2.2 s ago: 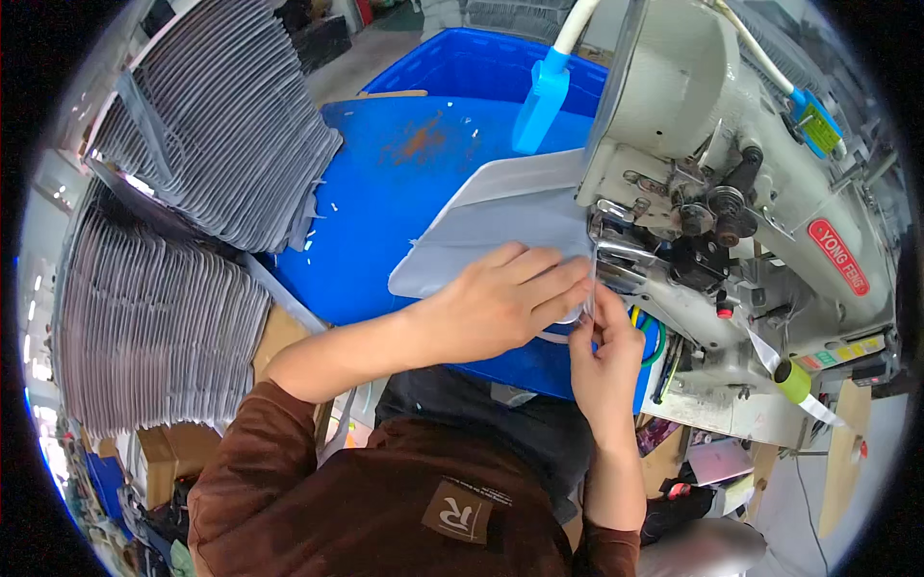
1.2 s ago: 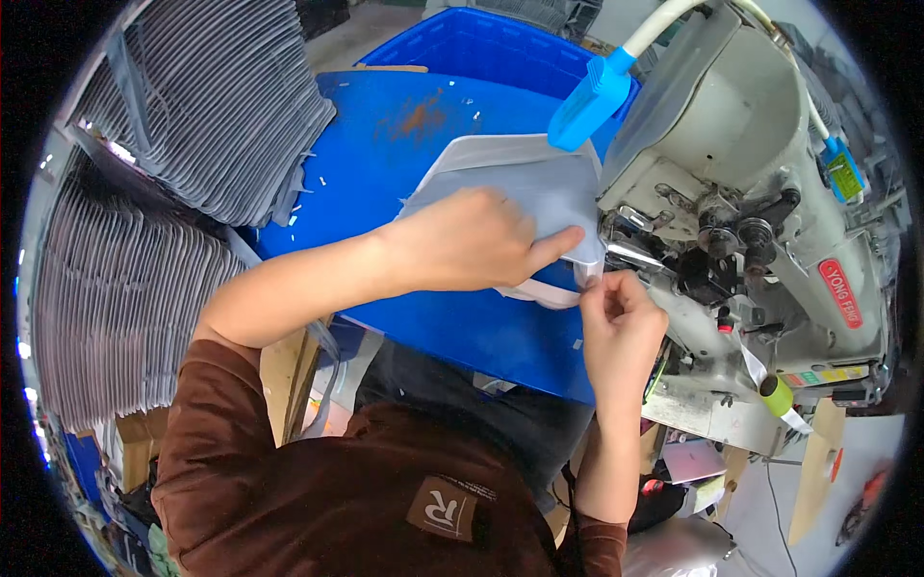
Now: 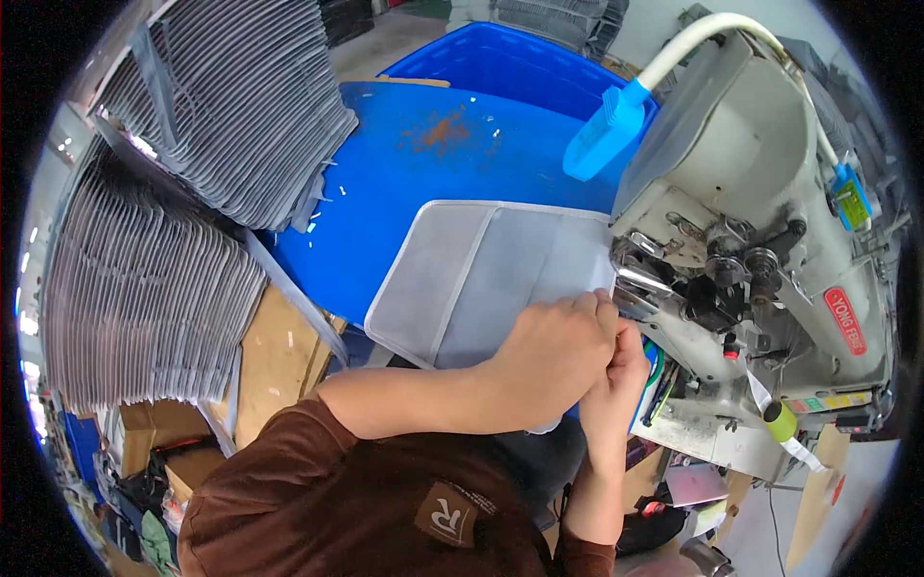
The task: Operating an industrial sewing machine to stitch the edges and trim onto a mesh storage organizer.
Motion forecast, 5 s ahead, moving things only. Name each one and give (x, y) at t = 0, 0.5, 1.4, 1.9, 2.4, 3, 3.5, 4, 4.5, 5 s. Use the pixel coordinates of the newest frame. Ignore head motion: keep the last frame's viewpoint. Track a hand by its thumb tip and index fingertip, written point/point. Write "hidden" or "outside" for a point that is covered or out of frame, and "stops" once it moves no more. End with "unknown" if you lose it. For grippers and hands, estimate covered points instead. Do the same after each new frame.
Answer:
grey mesh organizer with pink back and loop: (488, 286) (498, 290) (498, 279) (512, 248) (516, 237) (519, 247) (516, 225) (486, 265) (491, 301) (515, 334)
left hand: (589, 345)/(596, 304) (539, 405)/(575, 359) (545, 367)/(580, 331) (548, 339)/(587, 316) (534, 320)/(585, 299) (526, 309)/(580, 289) (534, 275)/(587, 257) (559, 310)/(592, 269) (579, 328)/(597, 273) (589, 405)/(601, 374)
right hand: (590, 330)/(593, 322) (565, 361)/(578, 346) (580, 341)/(588, 317) (590, 312)/(593, 296) (583, 313)/(597, 305) (578, 322)/(584, 316) (589, 287)/(591, 290) (600, 284)/(599, 293) (604, 281)/(600, 299) (606, 301)/(606, 296)

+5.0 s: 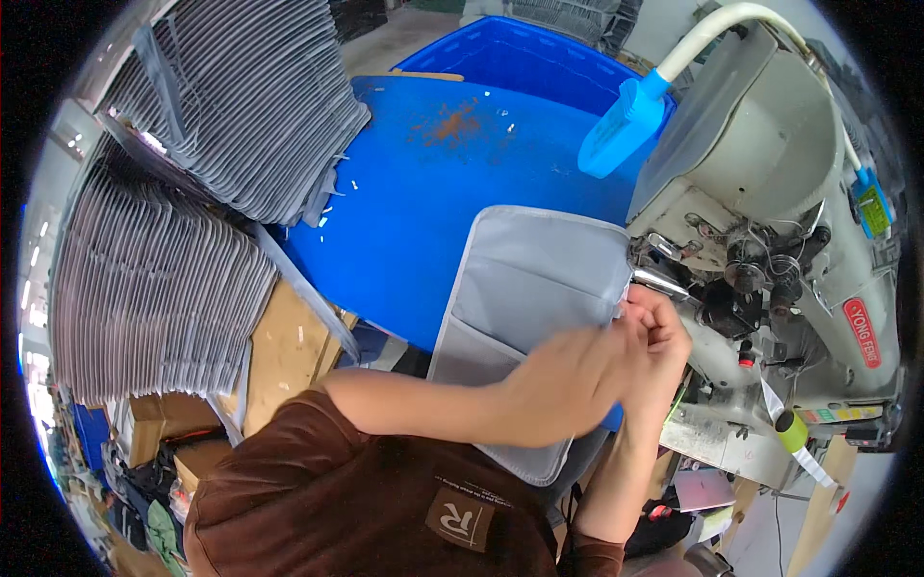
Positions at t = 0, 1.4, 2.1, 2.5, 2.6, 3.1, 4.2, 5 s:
grey mesh organizer with pink back and loop: (527, 332) (522, 335) (498, 306) (497, 297) (495, 299) (498, 294) (491, 229) (526, 243)
left hand: (601, 407)/(614, 375) (475, 294)/(457, 238) (418, 278)/(434, 231) (416, 266)/(435, 216) (416, 268)/(435, 219) (404, 270)/(427, 245) (431, 161)/(452, 177) (482, 193)/(494, 197)
right hand: (620, 300)/(620, 295) (625, 290)/(607, 290) (630, 289)/(614, 289) (741, 369)/(708, 365) (755, 371)/(722, 369) (615, 323)/(604, 293) (598, 321)/(588, 316) (566, 349)/(572, 335)

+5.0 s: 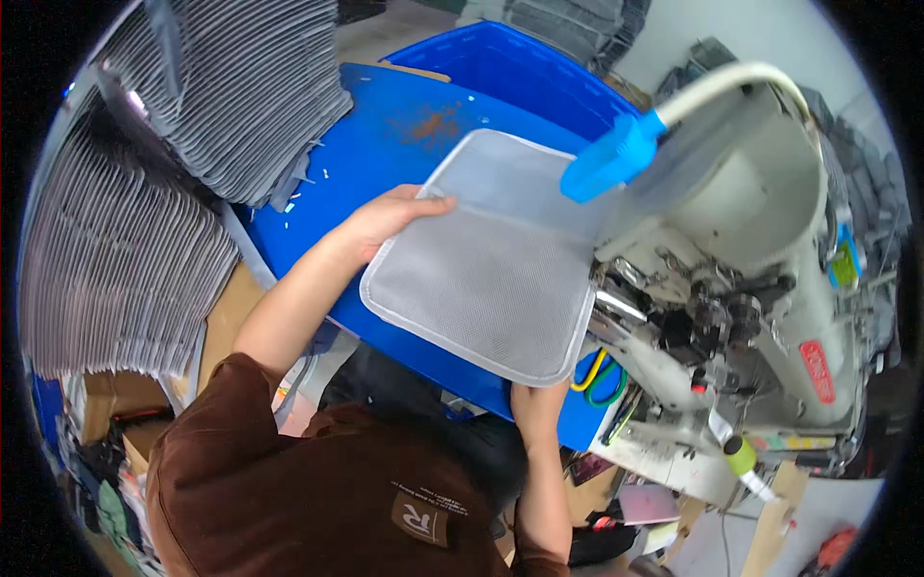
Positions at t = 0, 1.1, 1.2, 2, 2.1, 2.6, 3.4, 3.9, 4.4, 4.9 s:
grey mesh organizer with pink back and loop: (491, 252) (607, 129) (605, 129) (428, 242) (428, 249) (472, 302) (443, 287) stops
left hand: (455, 198)/(464, 204) (566, 74)/(557, 68) (569, 74)/(560, 67) (445, 302)/(458, 267) (444, 268)/(451, 231) (460, 291)/(444, 262) unknown
right hand: (520, 360)/(527, 347) (532, 348)/(537, 342) (532, 348)/(537, 342) (569, 365)/(601, 338) (569, 365)/(601, 340) (435, 397)/(450, 363) (463, 373)/(484, 369) (461, 368)/(481, 364) (461, 368)/(480, 361) (463, 370)/(488, 346)

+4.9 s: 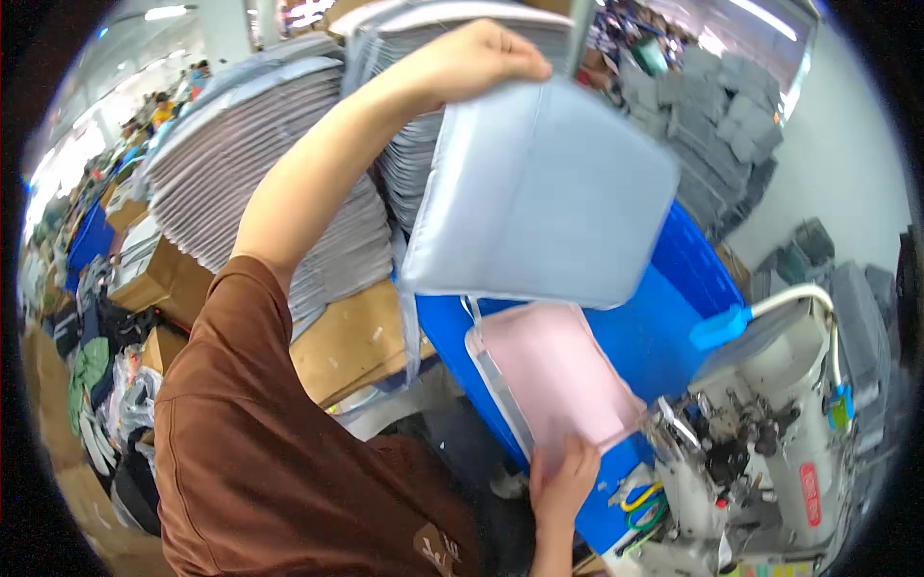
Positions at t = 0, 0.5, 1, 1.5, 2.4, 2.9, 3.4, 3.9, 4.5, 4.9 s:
grey mesh organizer with pink back and loop: (552, 382) (552, 382) (524, 407) (546, 436) (560, 444) (554, 432) (561, 458) (557, 459) (560, 461) (552, 448)
grey and pink fabric panel: (537, 195) (589, 357) (556, 328) (607, 412) (628, 432) (609, 421) (603, 419) (606, 444) (604, 445) (606, 425)
short strip of grey binding tape: hidden hidden hidden (665, 405) (666, 408) (645, 377) (636, 397) (624, 419) stops
left hand: (547, 78)/(547, 84) (530, 302)/(533, 286) (523, 358)/(524, 338) (606, 412)/(617, 396) (654, 396)/(649, 390) (611, 378)/(626, 353) (577, 417)/(590, 393) (589, 429)/(593, 410) (591, 429)/(595, 406) (579, 377)/(586, 360)
right hand: (535, 452)/(566, 440) (568, 396)/(582, 369) (567, 409)/(585, 397) (650, 498)/(652, 495) (720, 529)/(728, 531) (632, 499)/(652, 491) (596, 442)/(605, 445) (605, 477)/(613, 473) (595, 483)/(611, 480) (599, 496)/(613, 498)

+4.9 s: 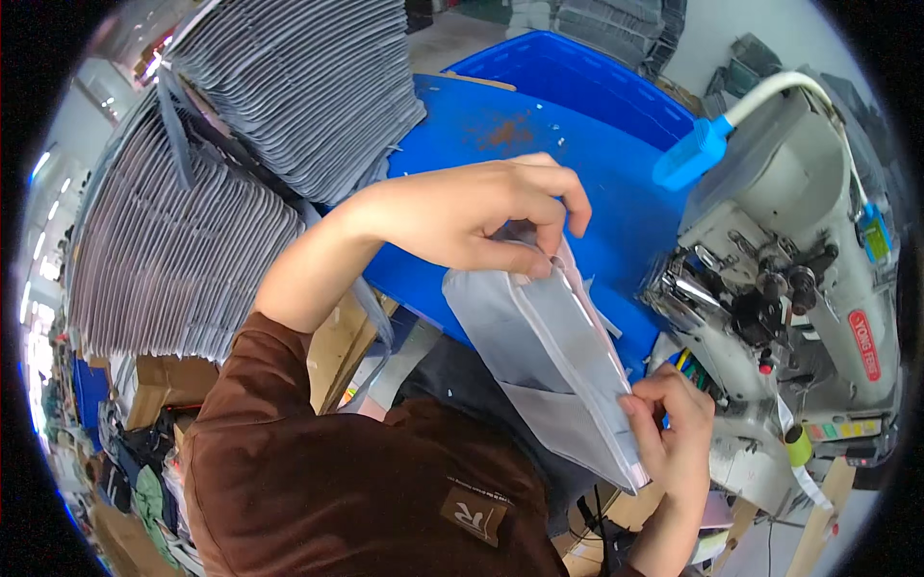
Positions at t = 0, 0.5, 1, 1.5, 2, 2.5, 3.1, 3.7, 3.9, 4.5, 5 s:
grey mesh organizer with pink back and loop: (546, 368) (543, 357) (552, 376) (562, 359) (566, 362) (555, 361) (551, 349) (575, 336) (582, 316) (585, 281) (595, 275)
grey and pink fabric panel: (595, 320) (597, 318) (610, 338) (619, 342) (627, 346) (620, 344) (630, 346) (640, 433) (637, 419) (610, 394) (607, 381)
left hand: (538, 278)/(537, 256) (545, 273)/(538, 259) (572, 308)/(575, 287) (575, 306)/(573, 292) (581, 307)/(579, 294) (576, 312)/(578, 298) (604, 289)/(603, 275) (649, 254)/(649, 240) (672, 239)/(677, 230) (594, 395)/(648, 357) (597, 363)/(628, 348)
right hand: (623, 399)/(638, 398) (624, 400)/(641, 397) (624, 388)/(637, 386) (762, 385)/(773, 389) (775, 388)/(780, 390) (743, 408)/(756, 403) (613, 388)/(629, 383) (649, 335)/(643, 318) (660, 315)/(658, 300) (649, 320)/(655, 310) (622, 356)/(623, 378)

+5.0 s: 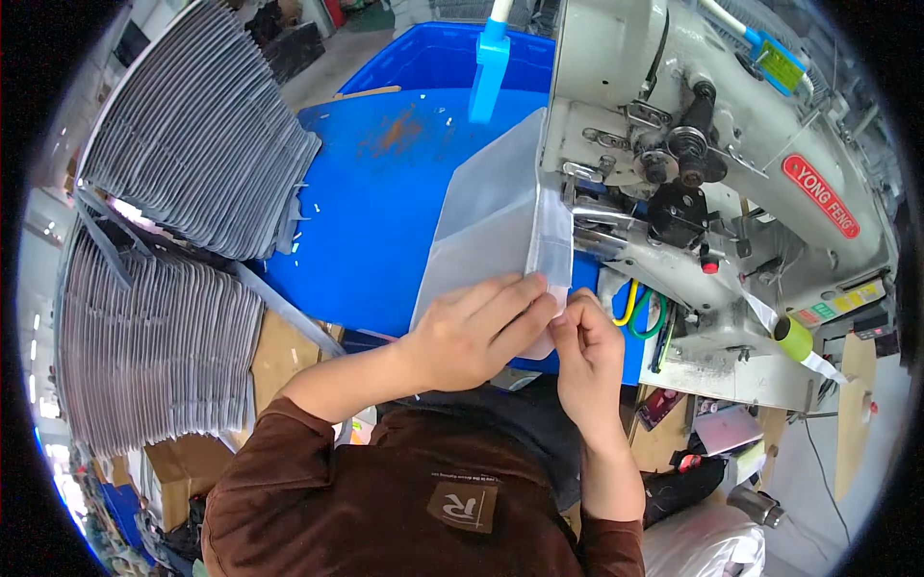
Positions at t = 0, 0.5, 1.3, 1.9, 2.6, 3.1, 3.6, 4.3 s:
grey mesh organizer with pink back and loop: (491, 238) (484, 203) (497, 163) (484, 183) (476, 179) (456, 186) (465, 285) (480, 281)
grey and pink fabric panel: (541, 339) (553, 275) (556, 247) (558, 227) hidden hidden (536, 305) (537, 328)
left hand: (524, 324)/(546, 299) (533, 281)/(549, 251) (525, 232)/(540, 211) (516, 260)/(532, 237) (544, 252)/(554, 225) (548, 236)/(557, 222) (547, 227)/(536, 158) (528, 195)/(518, 153)
right hand: (551, 309)/(562, 330) (563, 256)/(566, 287) (533, 236)/(536, 243) (522, 256)/(531, 269) (524, 254)/(535, 259) (519, 249)/(529, 261) (558, 242)/(552, 254) (546, 253)/(548, 225)

